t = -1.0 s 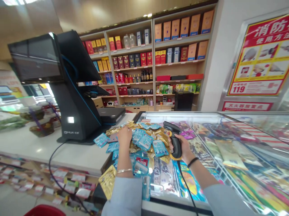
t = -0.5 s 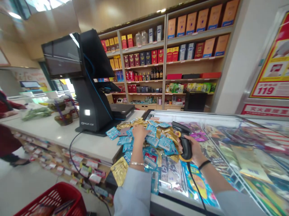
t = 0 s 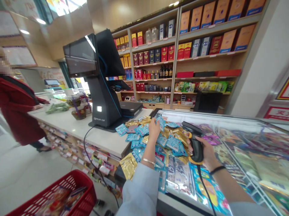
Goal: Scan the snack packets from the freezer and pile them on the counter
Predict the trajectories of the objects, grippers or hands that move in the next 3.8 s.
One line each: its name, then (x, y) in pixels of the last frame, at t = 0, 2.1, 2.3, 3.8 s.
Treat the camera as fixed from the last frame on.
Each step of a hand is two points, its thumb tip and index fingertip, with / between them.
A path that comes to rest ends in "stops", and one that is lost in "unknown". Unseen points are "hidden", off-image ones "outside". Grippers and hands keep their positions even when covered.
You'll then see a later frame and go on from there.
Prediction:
black and yellow barcode scanner: (196, 143) (196, 147) (195, 147) (205, 142)
small blue snack packet: (160, 122) hidden (154, 114) (153, 116)
right hand: (194, 138)/(188, 137) (190, 141)/(189, 143) (191, 141)/(189, 144) (202, 135)/(201, 138)

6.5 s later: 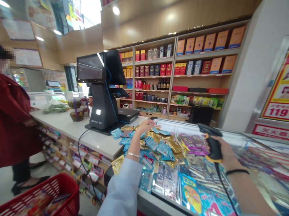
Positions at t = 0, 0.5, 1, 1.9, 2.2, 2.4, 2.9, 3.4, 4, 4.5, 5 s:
black and yellow barcode scanner: (214, 144) (191, 147) (192, 147) (187, 150) (188, 150) (188, 150) (188, 150) (188, 149) (189, 148) (192, 147) (258, 157)
small blue snack packet: hidden hidden hidden (153, 123) (154, 123) (154, 123) (154, 123) (154, 123) (150, 121) (150, 120) (173, 135)
right hand: (211, 135)/(207, 141) (190, 141)/(186, 142) (191, 142)/(187, 142) (184, 144)/(182, 144) (184, 144)/(182, 145) (185, 144)/(182, 145) (185, 144)/(182, 145) (185, 144)/(183, 145) (187, 143)/(184, 144) (191, 142)/(187, 141) (257, 154)/(246, 150)

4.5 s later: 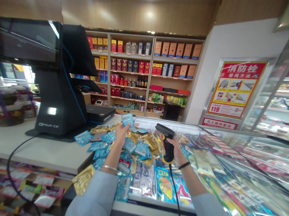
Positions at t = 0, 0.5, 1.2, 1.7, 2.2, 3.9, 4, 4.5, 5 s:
black and yellow barcode scanner: (168, 143) (210, 143) (219, 155) (210, 145) (200, 136) (162, 148) stops
small blue snack packet: (127, 120) (151, 134) (185, 153) (185, 153) hidden (182, 153) stops
right hand: (167, 138)/(163, 138) (210, 142)/(203, 139) (221, 152)/(216, 148) unknown

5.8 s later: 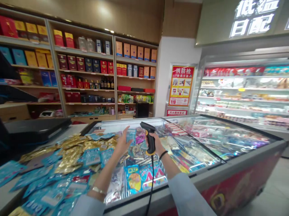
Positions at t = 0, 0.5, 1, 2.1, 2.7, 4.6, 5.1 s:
black and yellow barcode scanner: (150, 138) (172, 139) (171, 142) (117, 145) (114, 154) (116, 150) (118, 148)
small blue snack packet: (131, 136) (154, 141) (157, 149) (154, 150) stops
gold foil snack packet: hidden hidden hidden hidden (71, 142) (82, 136) (105, 135)
left hand: (131, 139)/(129, 127) (153, 147)/(153, 134) (155, 150)/(152, 144) (78, 143)/(80, 142) (82, 146)/(83, 144) (68, 141)/(72, 138) unknown
right hand: (150, 133)/(147, 136) (173, 135)/(170, 137) (170, 135)/(166, 136) (115, 140)/(113, 143) (110, 148)/(109, 151) (114, 143)/(114, 145) (116, 141)/(115, 143)

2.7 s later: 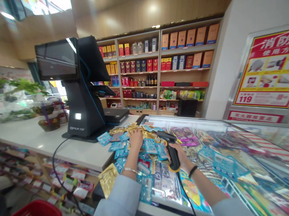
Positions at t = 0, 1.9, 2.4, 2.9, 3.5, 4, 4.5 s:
black and yellow barcode scanner: (172, 151) (175, 147) (176, 146) (232, 154) outside outside (241, 166)
gold foil snack packet: (134, 128) (143, 125) (161, 129) (183, 133) (240, 173) (243, 180) (240, 183)
left hand: (140, 134)/(140, 132) (133, 126)/(135, 125) unknown
right hand: (168, 144)/(166, 145) (173, 140)/(171, 141) (175, 138)/(171, 139) (233, 145)/(226, 146) outside outside unknown

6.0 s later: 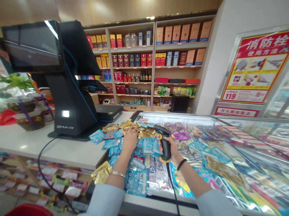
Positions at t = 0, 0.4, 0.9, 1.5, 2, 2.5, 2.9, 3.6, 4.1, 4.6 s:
black and yellow barcode scanner: (165, 143) (166, 143) (167, 143) (166, 143) (164, 145) (160, 149) (161, 149) (191, 147) outside (280, 181)
gold foil snack packet: hidden hidden hidden hidden (135, 131) (139, 127) (138, 127) (140, 123) (214, 152) (217, 161)
left hand: (136, 135)/(140, 132) (130, 129)/(132, 128) (133, 133)/(127, 133) (131, 134)/(126, 135) (127, 130)/(127, 130) (127, 127)/(127, 127) (128, 127)/(129, 127) (132, 120)/(130, 119) (201, 142)/(199, 138) (211, 154)/(205, 148)
right hand: (164, 138)/(161, 140) (165, 137)/(162, 139) (166, 138)/(162, 138) (166, 137)/(162, 138) (161, 140)/(160, 141) (157, 145)/(157, 145) (158, 145)/(158, 146) (192, 140)/(185, 140) outside/(283, 170) (284, 172)/(277, 174)

